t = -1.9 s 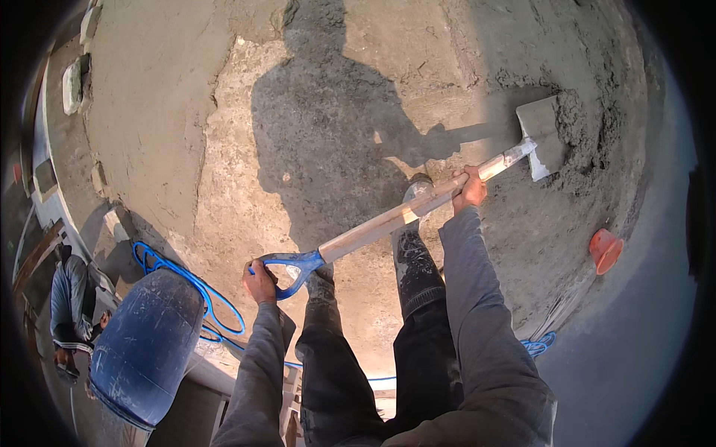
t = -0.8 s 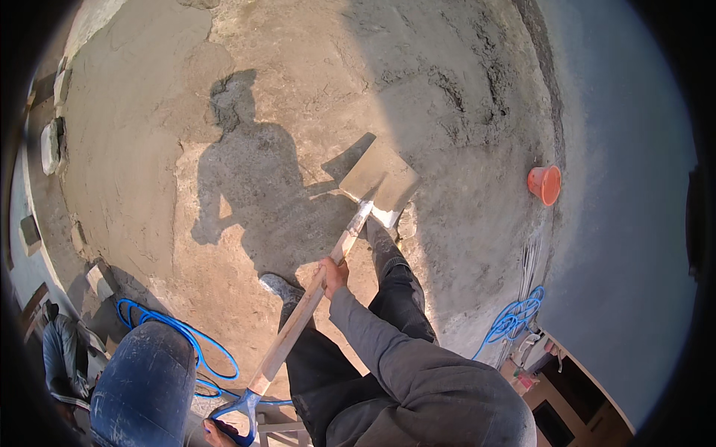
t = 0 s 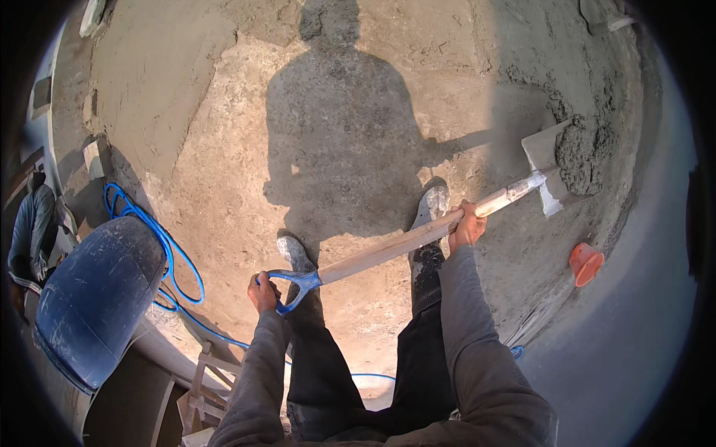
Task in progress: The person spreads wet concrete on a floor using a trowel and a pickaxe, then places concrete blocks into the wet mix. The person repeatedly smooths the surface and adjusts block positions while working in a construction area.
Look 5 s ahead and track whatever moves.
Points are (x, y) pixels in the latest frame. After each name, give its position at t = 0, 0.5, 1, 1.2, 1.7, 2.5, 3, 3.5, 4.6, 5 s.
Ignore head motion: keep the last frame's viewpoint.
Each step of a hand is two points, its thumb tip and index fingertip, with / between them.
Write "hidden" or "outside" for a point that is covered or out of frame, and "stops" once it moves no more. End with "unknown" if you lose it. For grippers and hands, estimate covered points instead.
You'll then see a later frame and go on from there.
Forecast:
shovel with wooden shaft and blue grip: (425, 234) (314, 217) (367, 167) (379, 147) (450, 144) hidden hidden hidden hidden hidden
wooden-handled trowel: (451, 235) (451, 235) (447, 245) (447, 238) (486, 328) (602, 25) hidden hidden hidden hidden
left hand: (261, 272)/(268, 278) (232, 348)/(241, 360) (228, 253)/(232, 258) (258, 236)/(244, 236) (233, 323)/(218, 304) unknown
right hand: (463, 202)/(473, 203) (276, 232)/(299, 218) (432, 252)/(448, 255) (425, 245)/(437, 245) (462, 353)/(464, 347) (622, 60)/(624, 72) unknown

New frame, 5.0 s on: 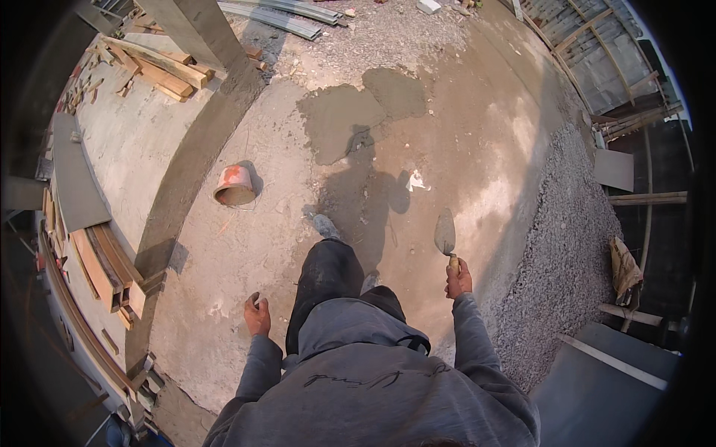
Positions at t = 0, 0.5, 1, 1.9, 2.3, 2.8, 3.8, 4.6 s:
wooden-handled trowel: (447, 241) (400, 123) (370, 99) (383, 85) (379, 119) (348, 95) (313, 91) (343, 146)
left hand: (262, 298)/(255, 291) (329, 122)/(324, 118) (333, 123)/(327, 126) (347, 131)/(340, 135) (357, 136)/(349, 139) (349, 131)/(342, 135) (363, 158)/(354, 163) (365, 164)/(359, 170)
right hand: (447, 267)/(455, 259) (401, 134)/(408, 131) (368, 106)/(374, 104) (397, 97)/(392, 90) (396, 128)/(393, 119) (352, 105)/(353, 99) (329, 100)/(324, 95) (366, 137)/(362, 135)

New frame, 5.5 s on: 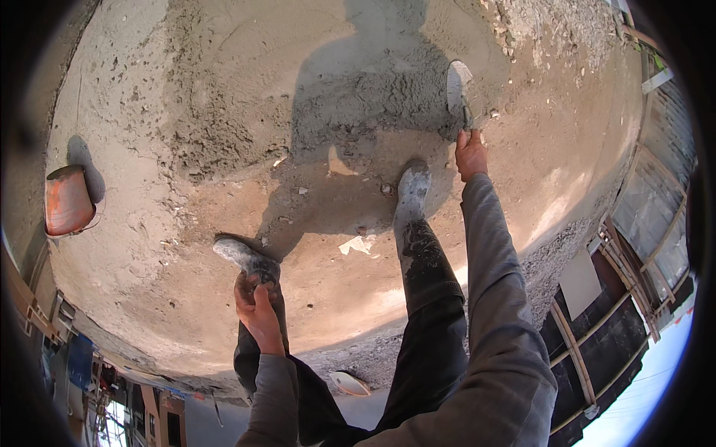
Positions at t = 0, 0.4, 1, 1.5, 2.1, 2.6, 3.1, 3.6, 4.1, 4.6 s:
wooden-handled trowel: (461, 101) (484, 91) (415, 97) (407, 83) (330, 76) (246, 141) (313, 143) (473, 109) (471, 179) (543, 250)
left hand: (260, 287)/(247, 272) (276, 278)/(261, 264) (279, 308)/(255, 287) (270, 302)/(256, 287) (249, 298)/(241, 283) (246, 307)/(239, 292) (228, 314)/(224, 298) (245, 298)/(228, 284) (293, 315)/(265, 297) (292, 410)/(236, 401)
right hand: (457, 132)/(467, 133) (486, 117)/(488, 124) (425, 122)/(416, 133) (399, 103)/(390, 115) (341, 97)/(350, 110) (276, 147)/(289, 132) (335, 173)/(349, 165) (474, 133)/(479, 139) (470, 202)/(465, 210) (541, 279)/(541, 276)

